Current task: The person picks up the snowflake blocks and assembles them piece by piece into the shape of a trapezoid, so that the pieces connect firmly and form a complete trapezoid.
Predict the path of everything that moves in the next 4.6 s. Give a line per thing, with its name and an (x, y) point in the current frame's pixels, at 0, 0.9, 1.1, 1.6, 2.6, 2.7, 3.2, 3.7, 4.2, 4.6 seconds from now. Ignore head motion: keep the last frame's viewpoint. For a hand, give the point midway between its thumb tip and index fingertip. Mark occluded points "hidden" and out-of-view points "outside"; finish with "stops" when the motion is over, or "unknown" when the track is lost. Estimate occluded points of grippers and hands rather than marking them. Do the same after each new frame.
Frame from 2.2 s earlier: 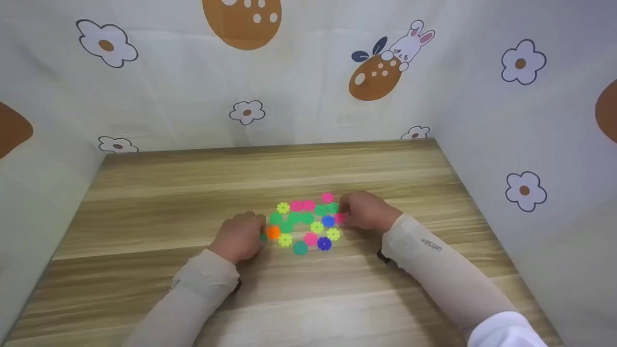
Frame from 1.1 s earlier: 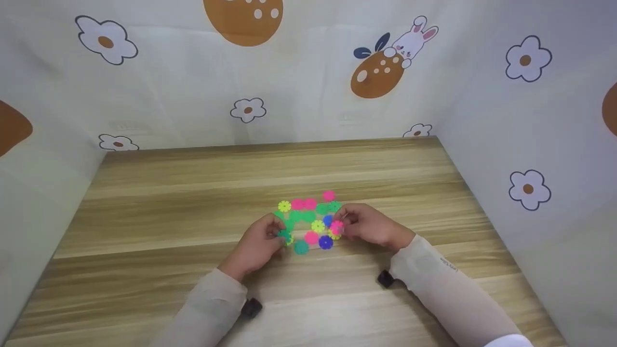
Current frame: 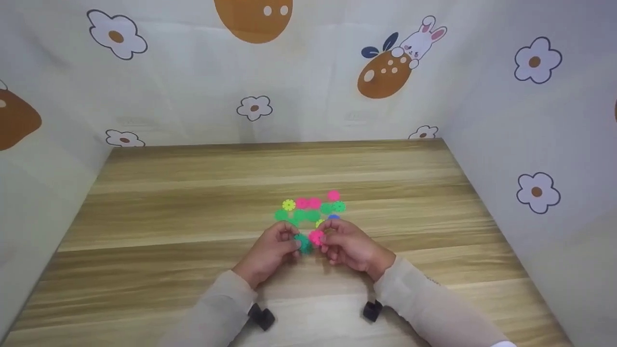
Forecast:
right hand: (316, 239) (309, 243) (309, 243) (309, 246) (318, 228) (326, 217) (337, 207) (338, 213) (339, 219) (340, 221)

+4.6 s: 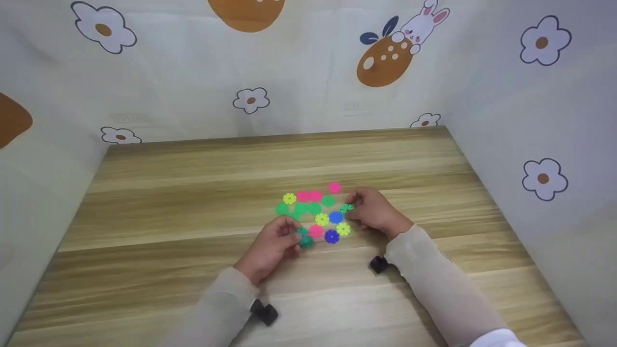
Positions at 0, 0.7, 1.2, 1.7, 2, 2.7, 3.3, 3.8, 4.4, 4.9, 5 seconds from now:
teal snowflake block: (302, 232) (301, 231) (301, 231) (301, 231) (302, 232) (301, 233) (297, 237) hidden hidden (289, 234) (289, 234)
green snowflake block: (347, 209) (343, 212) (327, 224) (326, 226) (325, 228) (322, 229) (313, 238) (312, 238) (311, 232) stops
right hand: (342, 213) (341, 213) (326, 225) (323, 228) (323, 229) (320, 231) (310, 239) (331, 225) (335, 236) stops

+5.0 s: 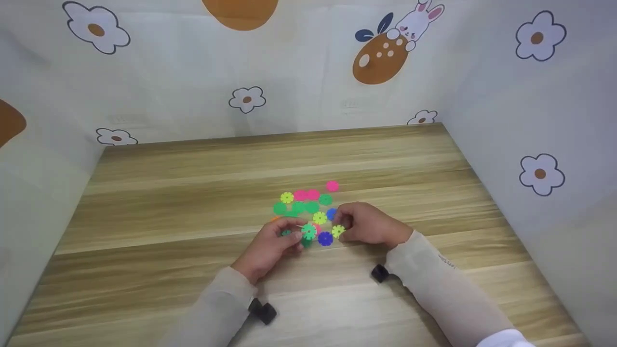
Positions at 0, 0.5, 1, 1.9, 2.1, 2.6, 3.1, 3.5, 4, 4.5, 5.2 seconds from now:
yellow snowflake block: (338, 231) (333, 231) (325, 228) (321, 229) (321, 229) (319, 230) (320, 230) (319, 232) (317, 227) stops
right hand: (334, 236) (330, 232) (322, 230) (317, 232) (316, 233) (315, 235) (315, 234) (314, 237) (321, 225) (332, 217) (332, 222)

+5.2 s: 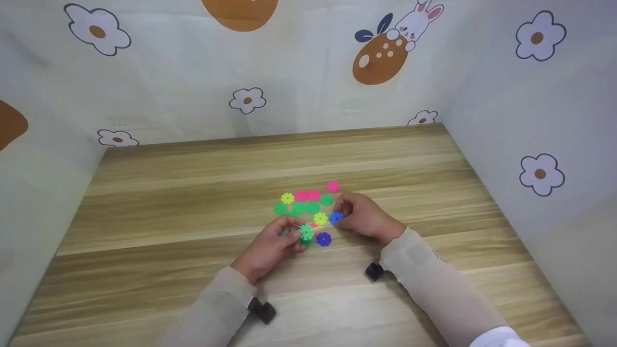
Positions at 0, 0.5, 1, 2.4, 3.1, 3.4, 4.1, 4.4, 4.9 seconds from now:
teal snowflake block: (284, 233) (284, 233) (283, 232) (285, 234) hidden hidden (282, 262) stops
green snowflake block: (306, 232) (306, 231) (305, 230) (306, 235) (305, 232) (300, 233) (294, 240) stops
yellow snowflake block: (317, 227) (317, 227) (316, 227) (316, 232) (315, 227) (309, 227) (301, 230) stops
light blue snowflake block: (335, 218) (331, 224) (329, 222) (325, 229) (321, 220) (315, 221) (306, 222) stops
right hand: (332, 222) (328, 224) (325, 221) (321, 229) (320, 220) (315, 220) (316, 211) (328, 199) (332, 201)

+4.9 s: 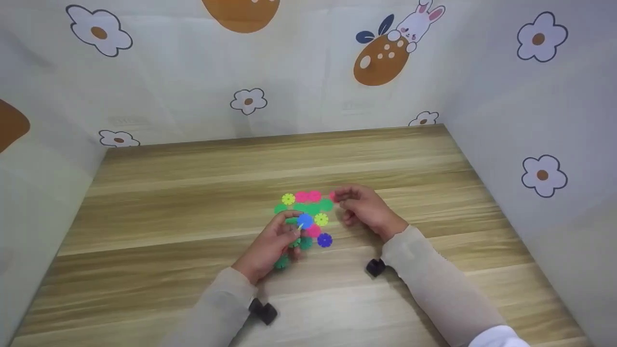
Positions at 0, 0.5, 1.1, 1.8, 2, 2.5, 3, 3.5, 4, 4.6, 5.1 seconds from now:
pink snowflake block: (335, 197) (339, 208) (340, 215) (322, 221) stops
right hand: (333, 202) (333, 213) (336, 219) (319, 222) stops

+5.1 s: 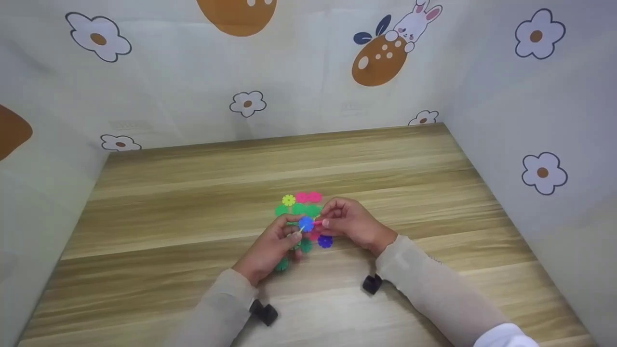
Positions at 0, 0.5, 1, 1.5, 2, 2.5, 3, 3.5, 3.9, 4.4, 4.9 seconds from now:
green snowflake block: (326, 211) (326, 211) (326, 211) (326, 211) (329, 213) (333, 217) (332, 223) (330, 228) (325, 229) (328, 221) (326, 224)
right hand: (318, 223) (318, 224) (318, 226) (323, 213) (325, 217) (330, 220) (331, 227) (328, 232) (325, 229) (324, 221) (324, 224)

